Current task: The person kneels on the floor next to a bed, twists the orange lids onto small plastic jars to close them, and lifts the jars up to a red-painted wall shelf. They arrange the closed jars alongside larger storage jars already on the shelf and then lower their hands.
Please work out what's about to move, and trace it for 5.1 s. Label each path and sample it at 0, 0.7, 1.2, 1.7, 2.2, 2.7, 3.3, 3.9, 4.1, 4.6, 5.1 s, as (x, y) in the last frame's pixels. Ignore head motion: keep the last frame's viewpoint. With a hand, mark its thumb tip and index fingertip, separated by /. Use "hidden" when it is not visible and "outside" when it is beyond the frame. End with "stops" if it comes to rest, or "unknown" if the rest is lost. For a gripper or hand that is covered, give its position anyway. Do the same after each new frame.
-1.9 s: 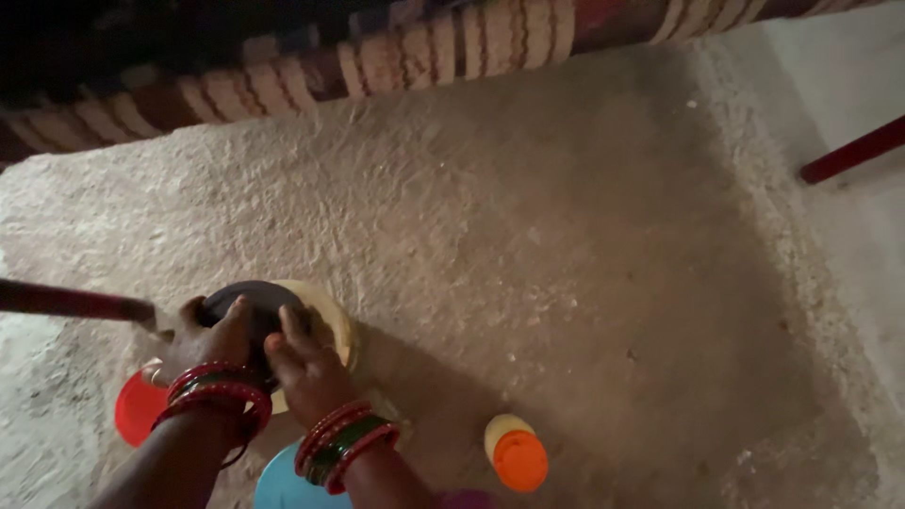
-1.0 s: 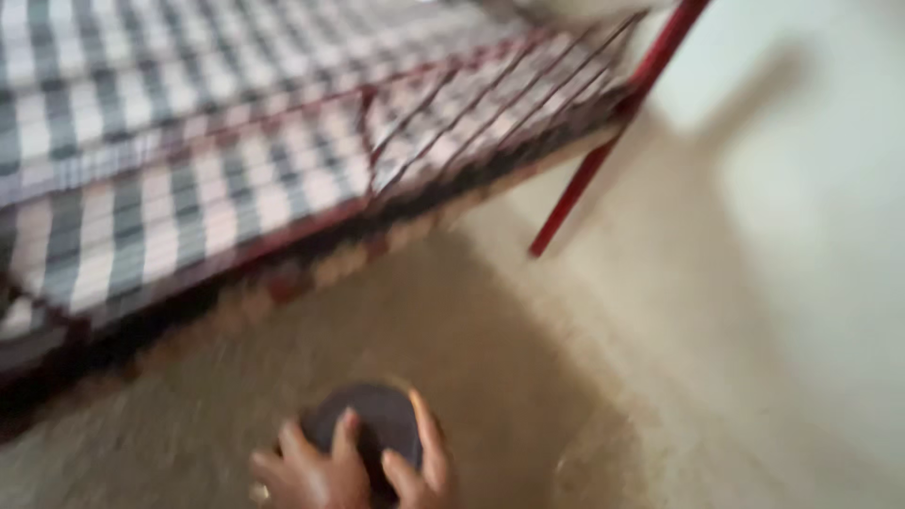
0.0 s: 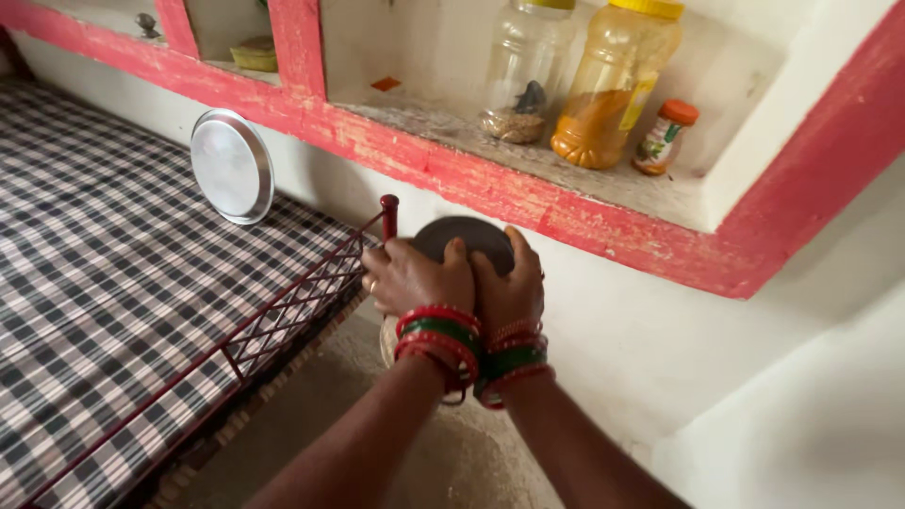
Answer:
large clear jar with black lid and green label: (450, 297) (450, 219) (460, 112) (451, 84) (442, 72) (450, 60) (450, 50) (449, 46) (447, 47) (445, 51) (460, 55)
left hand: (456, 244)/(407, 251) (461, 161)/(415, 148) (457, 53)/(415, 39) (437, 33)/(403, 18) outside outside (430, 50)/(374, 44) (419, 65)/(368, 72) (419, 76)/(370, 76) (437, 138)/(397, 137) (452, 173)/(438, 162)
right hand: (475, 254)/(510, 227) (477, 166)/(516, 139) (471, 55)/(512, 43) (448, 45)/(484, 23) (415, 59)/outside (425, 87)/(461, 13) (426, 84)/(441, 33) (441, 154)/(430, 125) (432, 164)/(429, 128) (436, 145)/(447, 126) (449, 182)/(444, 158)

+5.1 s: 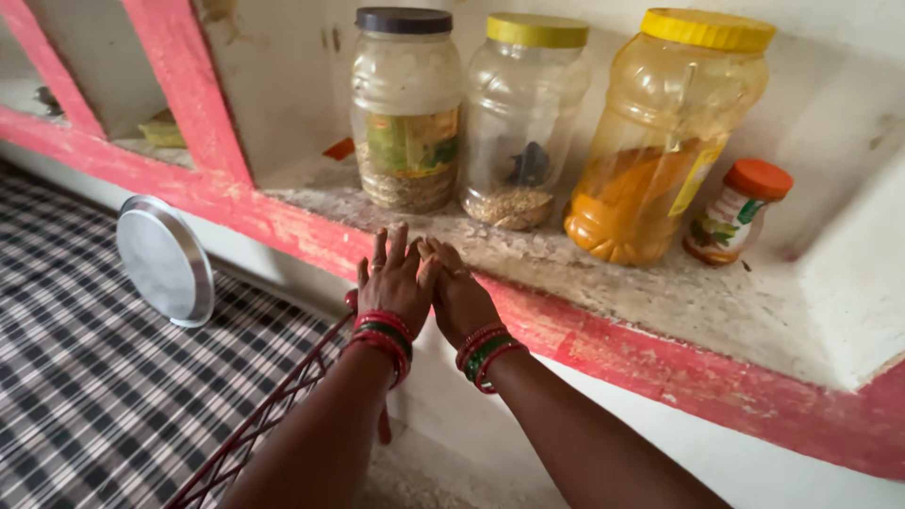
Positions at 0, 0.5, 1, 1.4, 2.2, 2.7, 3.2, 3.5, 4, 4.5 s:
left hand: (434, 263)/(417, 244) (415, 336)/(392, 308) (424, 384)/(401, 355) (429, 403)/(407, 376) (422, 424)/(400, 398) (415, 477)/(400, 444) outside outside outside outside
right hand: (429, 278)/(422, 245) (412, 345)/(402, 319) (419, 389)/(414, 364) (424, 409)/(420, 383) (419, 430)/(412, 406) (425, 491)/(412, 455) outside outside outside outside

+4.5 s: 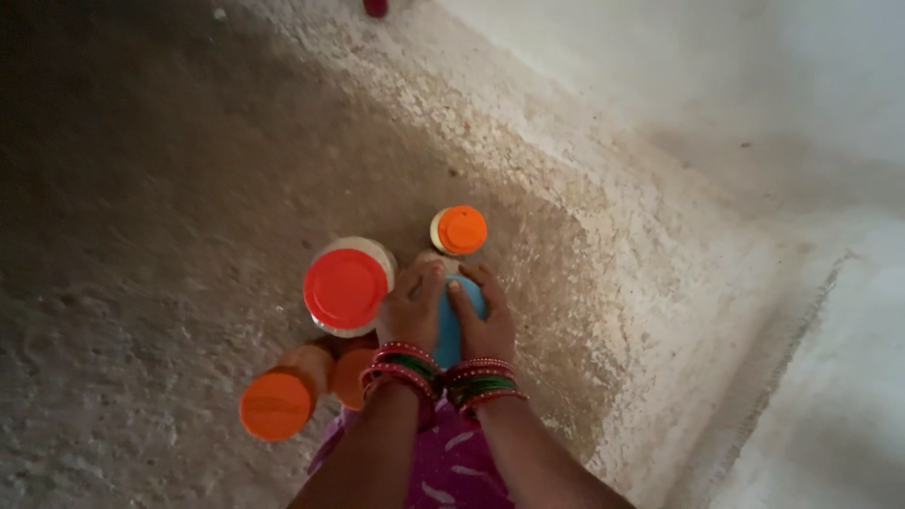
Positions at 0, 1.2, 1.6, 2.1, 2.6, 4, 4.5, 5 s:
clear jar with blue lid: (450, 314) (453, 317) (467, 325) hidden hidden hidden hidden hidden
left hand: (435, 269)/(434, 261) (407, 280)/(404, 268) (400, 277)/(399, 269) (399, 182)/(397, 173) unknown
right hand: (456, 288)/(465, 269) (430, 294)/(437, 279) (430, 291)/(442, 273) (449, 210)/(463, 190) unknown

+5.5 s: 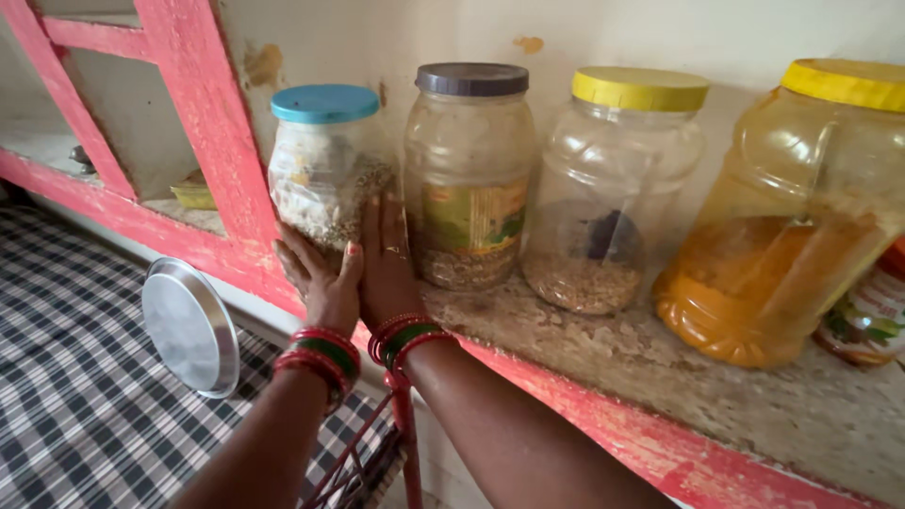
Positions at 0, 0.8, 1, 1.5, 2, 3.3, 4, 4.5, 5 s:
clear jar with blue lid: (334, 184) (351, 165) (354, 158) (351, 162) (352, 183) stops
left hand: (346, 241)/(275, 222) (359, 234)/(289, 194) (357, 230)/(289, 196) (370, 264)/(357, 237) (397, 308)/(395, 275) outside outside outside outside
right hand: (350, 252)/(376, 198) (355, 290)/(374, 224) (355, 294)/(372, 222) (369, 281)/(370, 231) (377, 306)/(386, 261) outside outside outside outside

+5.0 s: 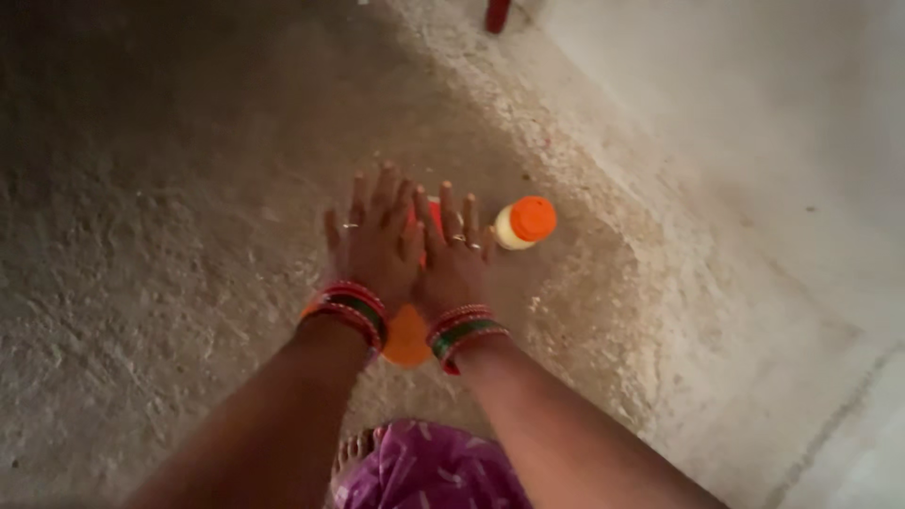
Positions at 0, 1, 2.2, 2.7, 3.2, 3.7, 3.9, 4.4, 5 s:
clear jar with red lid and white contents: (426, 233) (426, 230) (449, 200) hidden hidden hidden hidden hidden hidden
left hand: (416, 228)/(405, 183) (434, 242)/(413, 216) (463, 193)/(438, 164) outside unknown
right hand: (414, 238)/(420, 191) (423, 264)/(441, 214) (440, 222)/(484, 165) (604, 16)/outside unknown

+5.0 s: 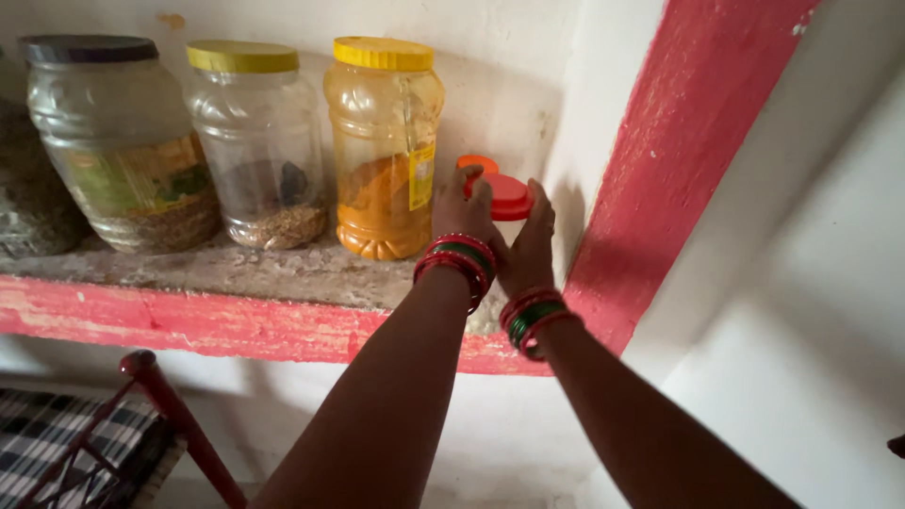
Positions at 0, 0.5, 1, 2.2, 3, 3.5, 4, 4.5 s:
clear jar with red lid and white contents: (496, 235) (492, 239) (483, 226) stops
left hand: (483, 183)/(478, 172) (478, 179)/(467, 169) (511, 220)/(466, 171) (482, 253)/(468, 164) (481, 254)/(463, 164) (481, 242)/(470, 168) (482, 248)/(469, 169) (482, 256)/(471, 171)
right hand: (476, 230)/(536, 182) (448, 267)/(540, 218) (452, 255)/(523, 202) (467, 255)/(529, 193) (480, 230)/(515, 219) (473, 237)/(488, 175) (480, 239)/(496, 172) (483, 241)/(498, 170)

